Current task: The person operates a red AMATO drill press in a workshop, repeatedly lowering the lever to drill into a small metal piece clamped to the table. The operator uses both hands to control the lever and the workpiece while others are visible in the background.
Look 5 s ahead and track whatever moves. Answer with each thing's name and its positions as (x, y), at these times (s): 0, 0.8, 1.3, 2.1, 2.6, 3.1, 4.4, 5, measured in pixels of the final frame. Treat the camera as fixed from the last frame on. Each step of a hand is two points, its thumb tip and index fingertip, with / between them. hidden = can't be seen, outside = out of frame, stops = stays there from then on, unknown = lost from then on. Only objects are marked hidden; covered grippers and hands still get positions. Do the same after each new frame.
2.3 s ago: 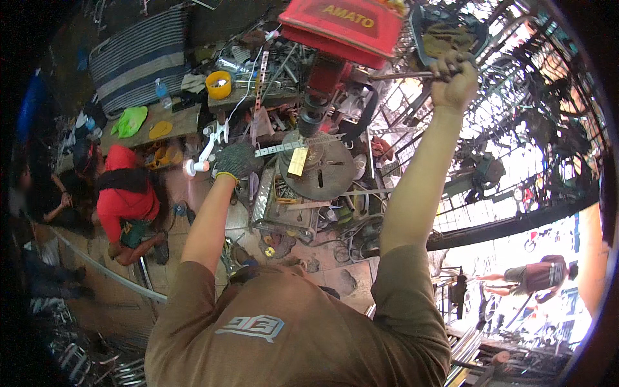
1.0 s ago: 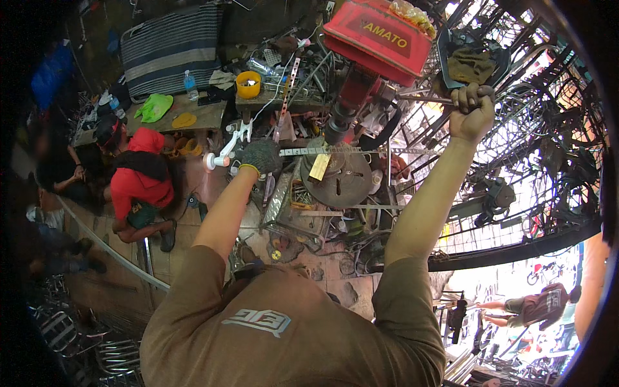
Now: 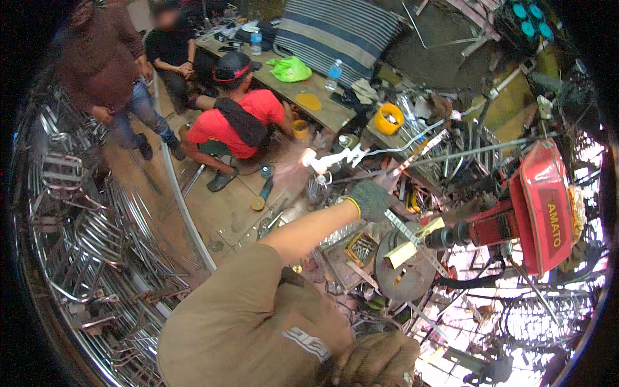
perforated metal strip: (411, 235) (415, 241) (416, 243) (409, 236) (403, 241) (397, 241) (400, 241) (404, 242)
drill press feed lever: (535, 290) (535, 290) (535, 290) (535, 290) hidden hidden (563, 297) (555, 313)
right hand: outside/(361, 384) outside/(338, 384) outside (408, 274)/(426, 266) (425, 240)/(442, 244) (418, 251)/(437, 269) (550, 311)/(538, 311) (546, 314)/(535, 312)

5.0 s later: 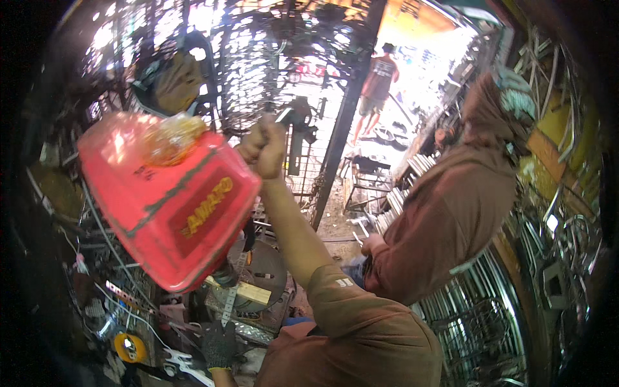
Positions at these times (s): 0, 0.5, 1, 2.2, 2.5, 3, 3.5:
perforated metal strip: (233, 290) (236, 293) (231, 295) (228, 283) (219, 303) (216, 293) (224, 286)
drill press feed lever: (280, 118) (269, 142) (258, 168) (250, 181) (248, 177) (248, 172) (244, 171)
left hand: (232, 327)/(222, 325) (236, 320)/(225, 326) (229, 325)/(215, 329) (224, 326)/(215, 331) (221, 328)/(211, 335) (218, 321)/(205, 327) (226, 321)/(212, 315)
right hand: (267, 115)/(266, 133) (304, 75)/(289, 76) (286, 95)/(288, 112) (283, 92)/(285, 116) (268, 99)/(264, 116) (263, 104)/(265, 125) (272, 100)/(273, 116)

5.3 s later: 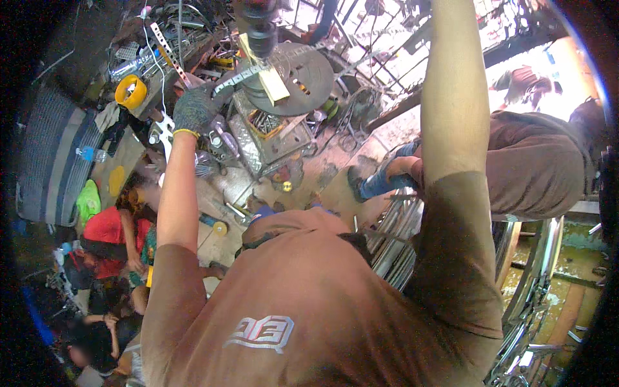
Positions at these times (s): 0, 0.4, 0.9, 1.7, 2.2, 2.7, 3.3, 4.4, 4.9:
perforated metal strip: (256, 70) (258, 70) (257, 70) (236, 80) (240, 75) (233, 76) (235, 75) (233, 74) (239, 77)
left hand: (231, 91)/(214, 87) (236, 91)/(230, 72) (236, 91)/(227, 65) (221, 97)/(202, 100) (223, 98)/(199, 104) (219, 95)/(198, 101) (218, 96)/(198, 97) (216, 94)/(195, 96) (223, 99)/(202, 107)

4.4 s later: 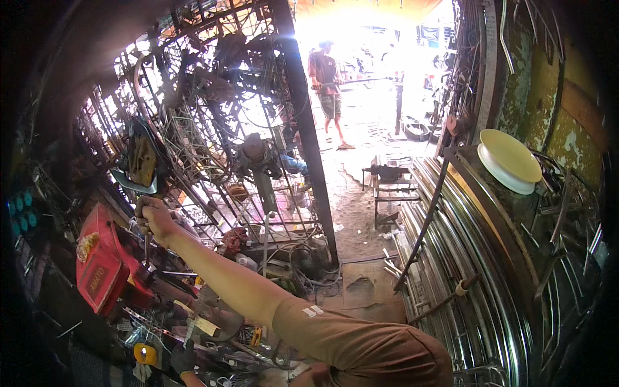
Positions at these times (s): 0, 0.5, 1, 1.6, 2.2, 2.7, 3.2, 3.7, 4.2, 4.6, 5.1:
drill press feed lever: (147, 247) (147, 240) (144, 238) (143, 226) (142, 211) (146, 243) (147, 240) (143, 244) (147, 250) (148, 250) (152, 254)
left hand: (191, 342)/(182, 347) (195, 344)/(190, 353) (204, 345)/(193, 349) (204, 343)/(203, 351) (199, 342)/(198, 349) (198, 344)/(195, 348) (196, 348)/(188, 349) (195, 347)/(188, 349) (195, 345)/(190, 350) (195, 344)/(190, 350) (203, 350)/(197, 349)
right hand: (140, 211)/(137, 211) (144, 199)/(144, 190) (135, 200)/(158, 184) (181, 316)/(177, 303) (120, 192)/(128, 177) (138, 200)/(138, 197) (137, 206)/(136, 206) (142, 216)/(141, 212) (143, 215)/(142, 210) (144, 214)/(144, 212) (153, 220)/(152, 217)

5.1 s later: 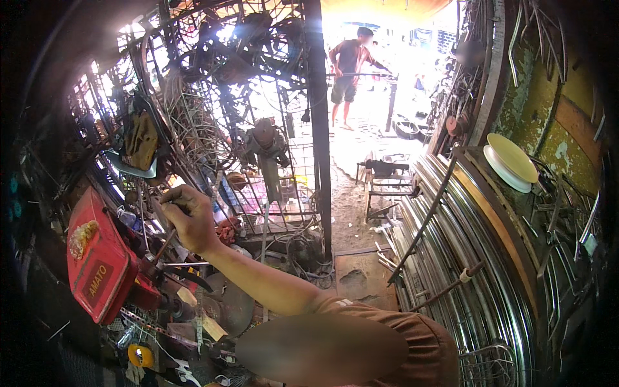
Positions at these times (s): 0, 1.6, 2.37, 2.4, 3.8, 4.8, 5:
perforated metal strip: (199, 324) (205, 311) (204, 307) (204, 306) (196, 315) stops
drill press feed lever: (164, 246) (153, 200) (153, 221) (154, 220) (154, 230) (153, 232) (152, 235)
left hand: (206, 349)/(198, 349) (207, 337)/(200, 339) (206, 338)/(200, 338) (206, 339)/(199, 339) (200, 342)/(192, 346) (200, 344)/(188, 344) (199, 342)/(187, 342)
right hand: (166, 205)/(164, 202) (150, 142)/(150, 153) (150, 154)/(161, 164) (150, 154)/(159, 164) (137, 172)/(136, 173) (134, 176)/(139, 180) (136, 175)/(141, 179)

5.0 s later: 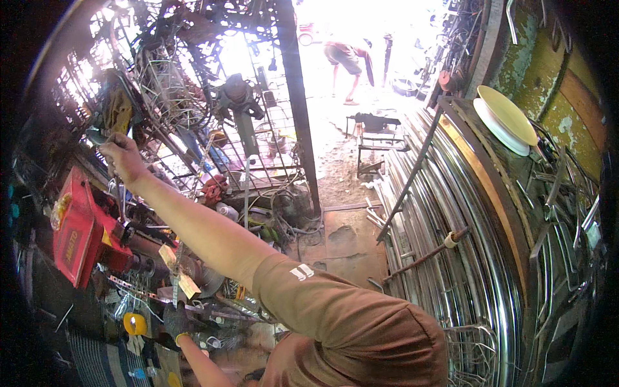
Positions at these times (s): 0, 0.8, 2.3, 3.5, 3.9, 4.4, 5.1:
perforated metal strip: (177, 276) (179, 271) (182, 267) (187, 265) stops
right hand: (103, 146)/(108, 149) (108, 145)/(111, 147) (112, 141)/(118, 149) (111, 131)/(116, 138) (119, 135)/(122, 140) (119, 136)/(122, 140) (121, 135)/(128, 145)

